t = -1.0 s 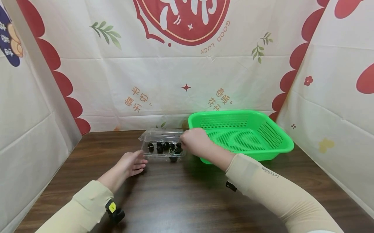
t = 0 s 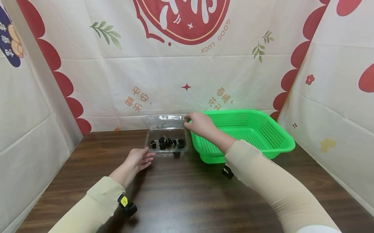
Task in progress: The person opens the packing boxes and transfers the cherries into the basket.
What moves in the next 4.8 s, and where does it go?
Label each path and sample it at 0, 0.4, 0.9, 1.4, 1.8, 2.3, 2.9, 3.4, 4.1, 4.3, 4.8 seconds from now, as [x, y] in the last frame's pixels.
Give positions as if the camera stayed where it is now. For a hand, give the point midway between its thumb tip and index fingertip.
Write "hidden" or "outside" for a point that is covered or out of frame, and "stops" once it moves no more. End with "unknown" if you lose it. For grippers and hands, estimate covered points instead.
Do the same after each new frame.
clear plastic clamshell box: [166, 138] [168, 135] [170, 132] [170, 130] [170, 130] [170, 130] [171, 131] [171, 133] stops
left hand: [155, 149] [157, 146] [159, 142] [160, 140] [160, 141] [160, 142] [159, 145] [158, 146] [160, 153] [162, 151] unknown
right hand: [190, 122] [191, 116] [191, 112] [192, 109] [193, 110] [196, 116] [198, 124] [201, 130] [203, 134] unknown

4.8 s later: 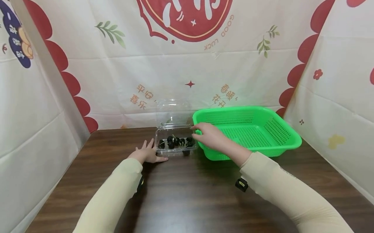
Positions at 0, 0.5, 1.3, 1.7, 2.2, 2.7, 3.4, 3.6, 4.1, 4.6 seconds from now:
pair of dark cherries: hidden hidden hidden hidden hidden hidden [182, 146] [183, 146] [185, 141] [190, 129]
right hand: [197, 132] [185, 137] [191, 143] [192, 142] [192, 144] [191, 145] [190, 145] [191, 145] [191, 135] [200, 121]

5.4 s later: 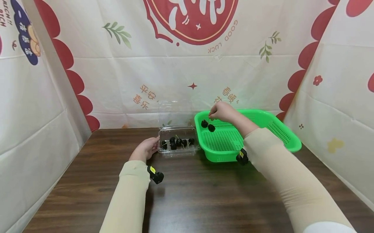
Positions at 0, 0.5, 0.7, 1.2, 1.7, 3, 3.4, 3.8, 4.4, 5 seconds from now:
pair of dark cherries: [208, 126] [209, 125] [209, 125] [212, 126] [211, 127] [216, 131] stops
right hand: [215, 118] [217, 117] [218, 117] [219, 118] [218, 121] [221, 124] [220, 124] [220, 123] [218, 119] [213, 118]

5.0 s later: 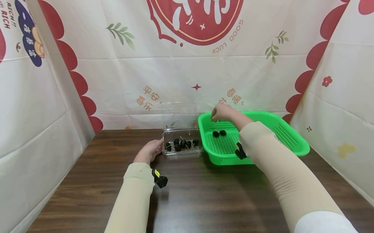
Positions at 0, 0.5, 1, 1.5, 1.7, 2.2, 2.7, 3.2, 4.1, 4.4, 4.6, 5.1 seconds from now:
right hand: [217, 120] [204, 125] [190, 133] [181, 144] [179, 147] [177, 146] [177, 147] [175, 149] [176, 146] [176, 146] [177, 145] [181, 143]

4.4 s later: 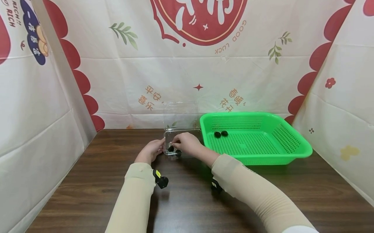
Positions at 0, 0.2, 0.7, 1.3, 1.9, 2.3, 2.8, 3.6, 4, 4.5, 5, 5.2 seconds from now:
pair of dark cherries: [175, 150] [175, 150] [179, 147] [182, 142] [188, 141] [194, 138] [206, 132] [223, 122] [233, 120] [244, 122] [253, 125] [255, 127]
right hand: [178, 146] [178, 145] [182, 143] [187, 136] [195, 134] [201, 131] [213, 124] [230, 112] [239, 111] [249, 112] [259, 115] [260, 118]

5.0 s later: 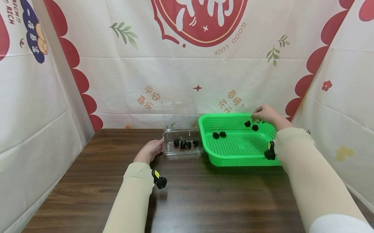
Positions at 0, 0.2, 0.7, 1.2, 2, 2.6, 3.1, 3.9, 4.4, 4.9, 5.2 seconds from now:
pair of dark cherries: [251, 126] [253, 128] [251, 135] [250, 140] [249, 141] [249, 142] [249, 142] [249, 142] hidden hidden hidden
right hand: [257, 117] [258, 119] [260, 128] [257, 131] [256, 132] [252, 128] [241, 123] [226, 125] [211, 129] [202, 137] [196, 138]

